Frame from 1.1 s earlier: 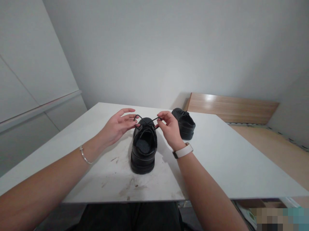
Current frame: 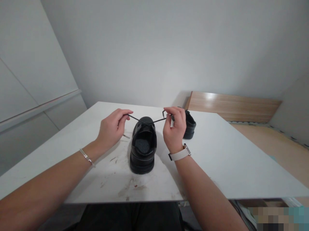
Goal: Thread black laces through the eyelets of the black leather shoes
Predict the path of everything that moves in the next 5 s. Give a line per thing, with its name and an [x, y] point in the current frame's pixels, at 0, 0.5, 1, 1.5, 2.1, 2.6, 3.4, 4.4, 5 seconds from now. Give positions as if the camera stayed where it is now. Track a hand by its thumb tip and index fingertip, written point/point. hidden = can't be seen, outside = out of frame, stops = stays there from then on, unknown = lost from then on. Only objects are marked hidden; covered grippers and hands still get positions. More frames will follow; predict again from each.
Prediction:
left hand: [128, 116]/[133, 113] [135, 120]/[136, 119] [140, 125]/[139, 126] [138, 123]/[136, 119] [136, 121]/[133, 121] [138, 128]/[135, 131] [129, 114]/[127, 117] [139, 124]/[137, 124] [128, 112]/[127, 130]
right hand: [170, 115]/[164, 111] [167, 114]/[163, 113] [152, 123]/[152, 126] [152, 122]/[153, 125] [153, 124]/[154, 120] [161, 120]/[159, 122] [165, 112]/[167, 112] [157, 122]/[159, 125] [160, 114]/[157, 119]

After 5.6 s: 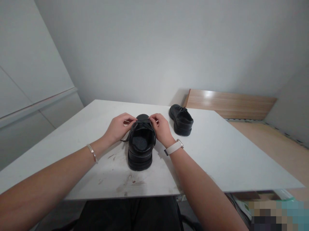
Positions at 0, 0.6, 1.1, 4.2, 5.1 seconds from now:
black leather shoe: [141, 143] [141, 143] [141, 143] [138, 150] [119, 122]
black shoelace: [143, 123] [143, 118] [142, 109] [75, 141] [75, 141]
left hand: [140, 122]/[137, 122] [133, 122]/[130, 121] [115, 106]/[114, 112] [144, 167]/[130, 138] unknown
right hand: [151, 118]/[149, 120] [158, 119]/[159, 115] [179, 103]/[173, 110] [140, 127]/[137, 127] [50, 171]/[50, 148]

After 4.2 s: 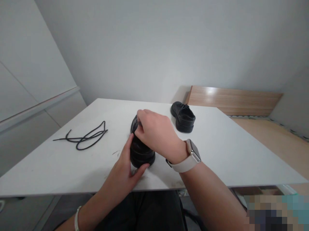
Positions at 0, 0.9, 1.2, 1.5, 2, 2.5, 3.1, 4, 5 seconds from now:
black leather shoe: [141, 146] [122, 120] [116, 111] [110, 102] [106, 108] [108, 109] stops
black leather shoe: [183, 117] [183, 117] [183, 117] [183, 117] [181, 116] [146, 125] [146, 136] stops
black shoelace: [183, 107] [183, 107] [183, 107] [183, 107] [183, 107] [146, 120] [146, 123] [145, 120] [150, 119]
right hand: [142, 123]/[139, 123] [60, 165]/[59, 144] [122, 120]/[119, 122] [175, 108]/[178, 112] [180, 118]/[183, 121] [138, 140]/[139, 142] [146, 128]/[146, 120] [146, 121]/[143, 120] [157, 115]/[153, 116]

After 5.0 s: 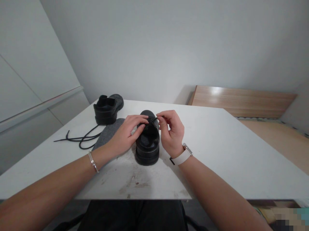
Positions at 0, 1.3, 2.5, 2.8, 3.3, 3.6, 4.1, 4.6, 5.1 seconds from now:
black shoelace: [152, 122] [148, 124] [147, 124] [146, 123] [146, 122] [143, 121] stops
left hand: [145, 126]/[149, 125] [134, 118]/[133, 127] [141, 120]/[140, 121] [142, 119]/[141, 119] [140, 116]/[139, 117] [139, 116]/[136, 111] [136, 115]/[138, 115] [133, 114]/[139, 113] [131, 112]/[136, 110]
right hand: [160, 117]/[156, 118] [164, 112]/[162, 125] [151, 118]/[154, 121] [149, 121]/[152, 122] [155, 115]/[158, 117] [151, 119]/[155, 116] [151, 120]/[153, 120] [149, 123]/[149, 124] [149, 124]/[146, 122]

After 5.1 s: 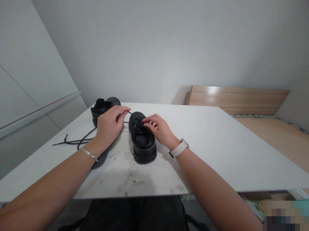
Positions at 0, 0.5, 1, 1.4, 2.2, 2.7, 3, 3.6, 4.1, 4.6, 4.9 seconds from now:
black leather shoe: [143, 139] [143, 139] [136, 143] [135, 143] [138, 142] stops
black shoelace: [137, 121] [137, 123] [134, 122] [133, 123] [134, 120] [142, 125] [143, 123] [143, 125] [139, 123] [135, 131] [140, 127]
left hand: [127, 113]/[131, 111] [127, 118]/[138, 117] [129, 113]/[132, 111] [132, 115]/[134, 112] [120, 108]/[124, 111] [141, 128]/[142, 123] [138, 125]/[140, 123] [137, 124]/[139, 123] [128, 115]/[132, 114] [127, 120]/[131, 122] [140, 123]/[144, 122]
right hand: [145, 124]/[142, 122] [145, 125]/[145, 125] [145, 122]/[145, 120] [143, 119]/[143, 125] [147, 119]/[147, 121] [145, 122]/[145, 122] [147, 119]/[144, 119] [148, 123]/[146, 124] [149, 121]/[148, 122] [148, 119]/[149, 119] [141, 119]/[146, 114]

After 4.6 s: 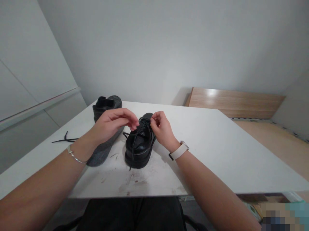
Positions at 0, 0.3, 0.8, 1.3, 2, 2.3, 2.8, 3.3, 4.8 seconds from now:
black leather shoe: [140, 142] [141, 142] [143, 142] [141, 142] [141, 142] [141, 142] [141, 142] [142, 140] [147, 139]
black shoelace: [138, 131] [143, 127] [160, 125] [146, 127] [145, 126] [146, 126] [146, 123] [144, 124] [148, 128]
left hand: [131, 120]/[135, 122] [143, 123]/[147, 122] [143, 121]/[145, 121] [142, 120]/[143, 120] [140, 117]/[139, 117] [142, 120]/[140, 118] [137, 116]/[135, 115] [139, 120]/[135, 126] [131, 111]/[133, 118]
right hand: [151, 119]/[152, 119] [146, 119]/[149, 114] [167, 106]/[158, 105] [153, 121]/[152, 122] [148, 119]/[149, 115] [148, 118]/[151, 109] [154, 120]/[154, 121] [149, 123]/[157, 132] [170, 111]/[167, 109]

